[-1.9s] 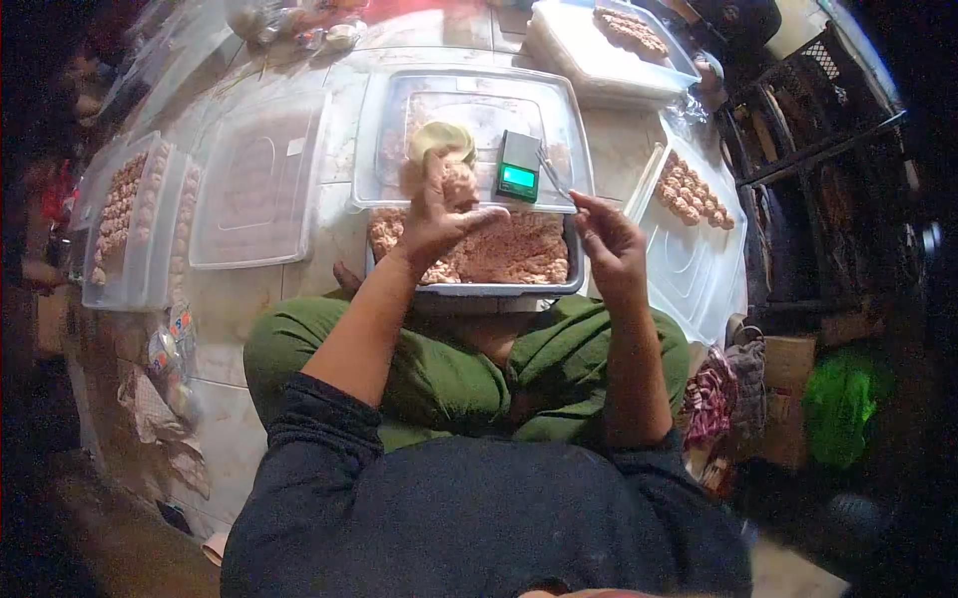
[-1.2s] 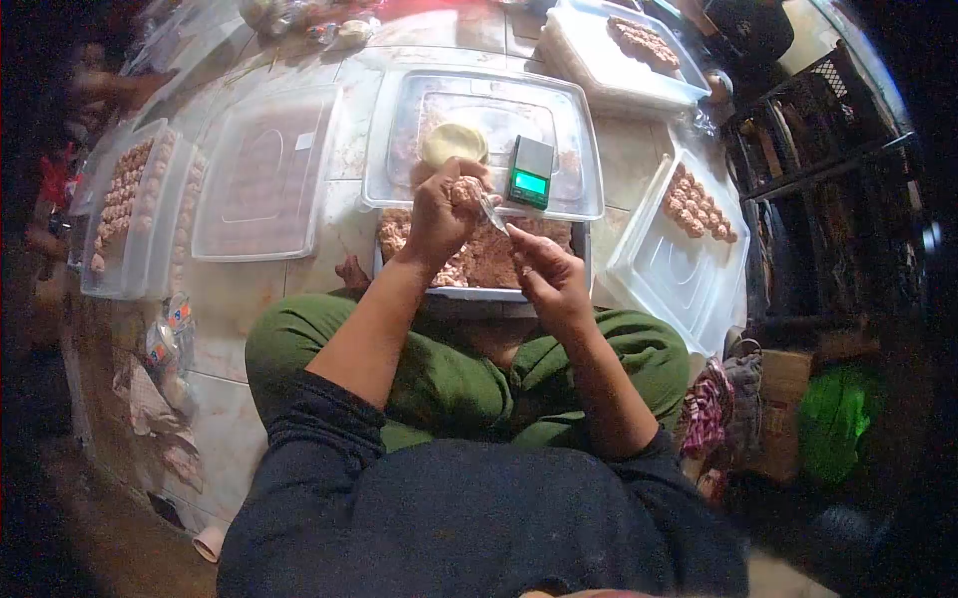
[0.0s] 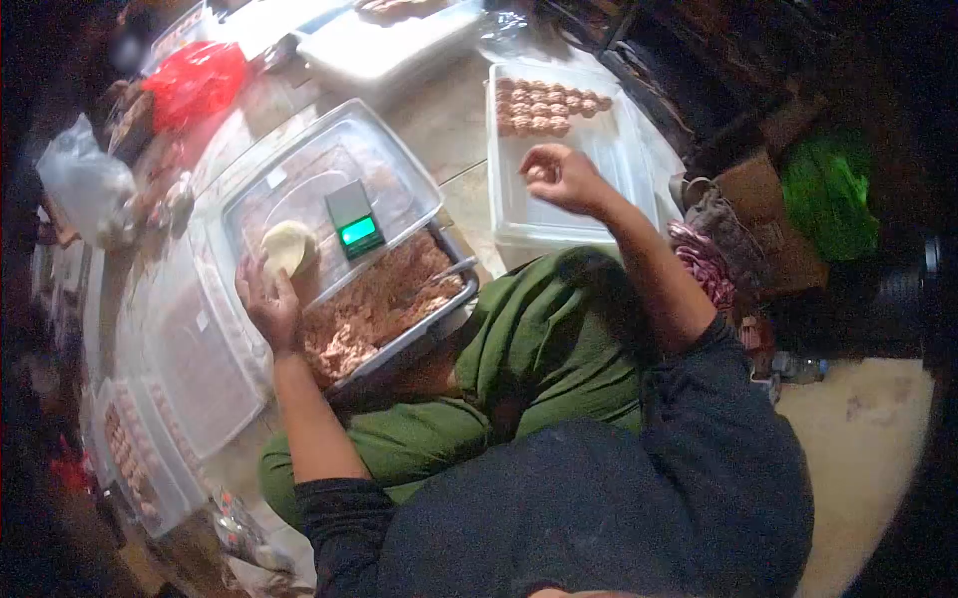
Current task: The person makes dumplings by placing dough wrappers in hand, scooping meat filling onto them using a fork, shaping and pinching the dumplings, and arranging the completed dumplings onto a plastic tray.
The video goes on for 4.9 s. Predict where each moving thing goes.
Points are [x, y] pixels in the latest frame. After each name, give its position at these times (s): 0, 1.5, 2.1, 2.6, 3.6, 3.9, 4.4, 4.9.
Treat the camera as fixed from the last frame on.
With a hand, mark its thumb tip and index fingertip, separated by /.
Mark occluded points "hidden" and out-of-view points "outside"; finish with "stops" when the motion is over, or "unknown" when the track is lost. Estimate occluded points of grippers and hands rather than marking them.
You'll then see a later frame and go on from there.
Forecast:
meat-filled dumpling: [539, 173] [606, 110] stops
round dough wrapper: [274, 269] [244, 283] [254, 269] [259, 268] [266, 266] [264, 274] [264, 272] [271, 271]
left hand: [279, 270]/[266, 253] [219, 293]/[226, 288] [222, 284]/[234, 276] [229, 283]/[236, 273] [234, 282]/[244, 273] stops
right hand: [533, 189]/[526, 172] [607, 138]/[612, 141] [601, 140]/[601, 126] [591, 136]/[592, 122] [592, 139]/[594, 128] [597, 148]/[604, 132] [598, 138]/[602, 117] [596, 124]/[597, 116]

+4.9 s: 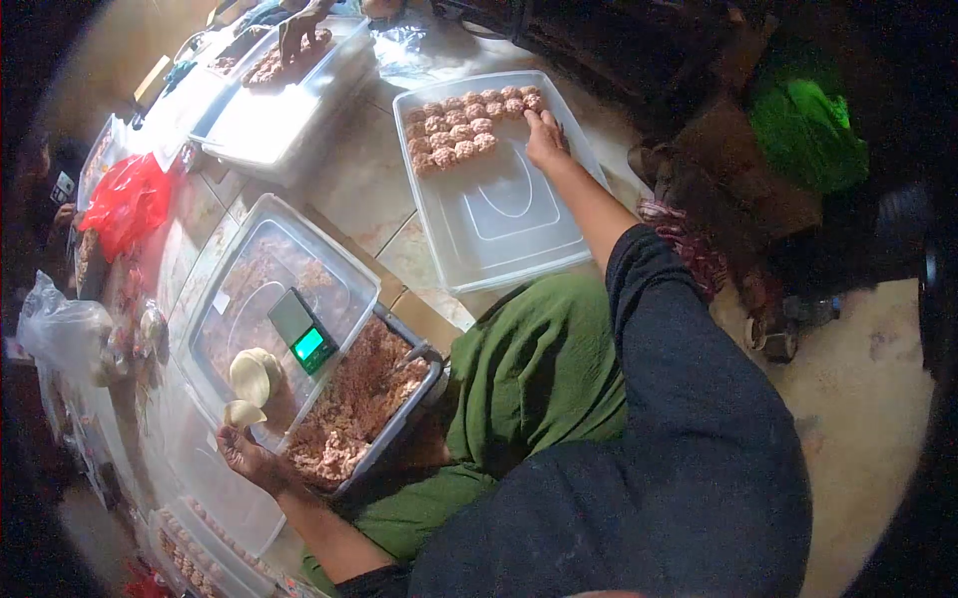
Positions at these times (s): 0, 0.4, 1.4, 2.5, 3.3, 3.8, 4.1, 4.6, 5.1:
metal fork: [409, 357] [409, 357] [409, 357] [409, 357] hidden hidden [375, 352] [299, 429] [298, 416]
meat-filled dumpling: [533, 102] [533, 102] [533, 102] [536, 113] [375, 403] [235, 481] [226, 473] [277, 453] [272, 448]
left hand: [224, 429]/[230, 416] [228, 425]/[226, 414] [246, 418]/[235, 430] [241, 413]/[221, 411] [395, 472]/[328, 385] [259, 470]/[218, 440] [244, 459]/[197, 440] [299, 437]/[276, 433] [293, 428]/[255, 424]
right hand: [529, 124]/[527, 114] [545, 165]/[542, 160] [559, 217]/[549, 199] [529, 123]/[548, 99] [396, 409]/[367, 385] [369, 388]/[366, 381] [383, 363]/[373, 356] [310, 434]/[289, 436] [311, 421]/[292, 424]

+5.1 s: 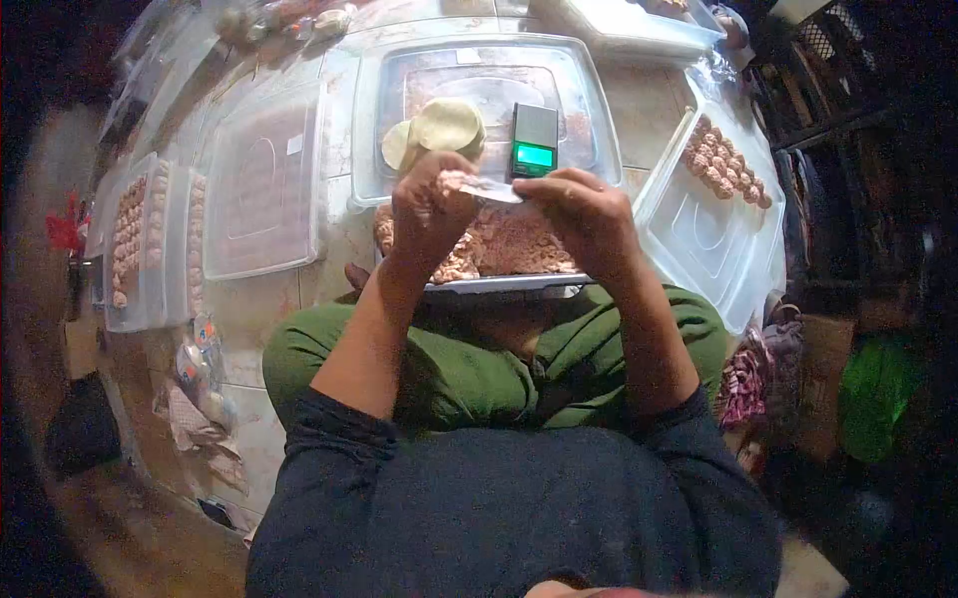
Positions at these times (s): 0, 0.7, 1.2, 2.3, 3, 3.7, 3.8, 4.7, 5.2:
metal fork: [498, 190] [479, 197] [510, 177] [540, 168] [565, 202] [585, 232] stops
meat-filled dumpling: [452, 185] [451, 185] [447, 182] [457, 187] [554, 234] [746, 205] [746, 200] stops
left hand: [488, 192]/[459, 151] [490, 194]/[475, 179] [490, 189]/[455, 136] [505, 193]/[476, 153] [546, 308]/[523, 151] [442, 144]/[422, 116] [436, 143]/[419, 120] [444, 148]/[429, 125] [443, 153]/[436, 128]
right hand: [541, 203]/[529, 187] [514, 204]/[503, 188] [540, 192]/[528, 176] [570, 187]/[567, 169] [545, 248]/[557, 179] [737, 204]/[764, 195] [735, 197]/[764, 191] [731, 194]/[764, 185] [744, 205]/[770, 191]

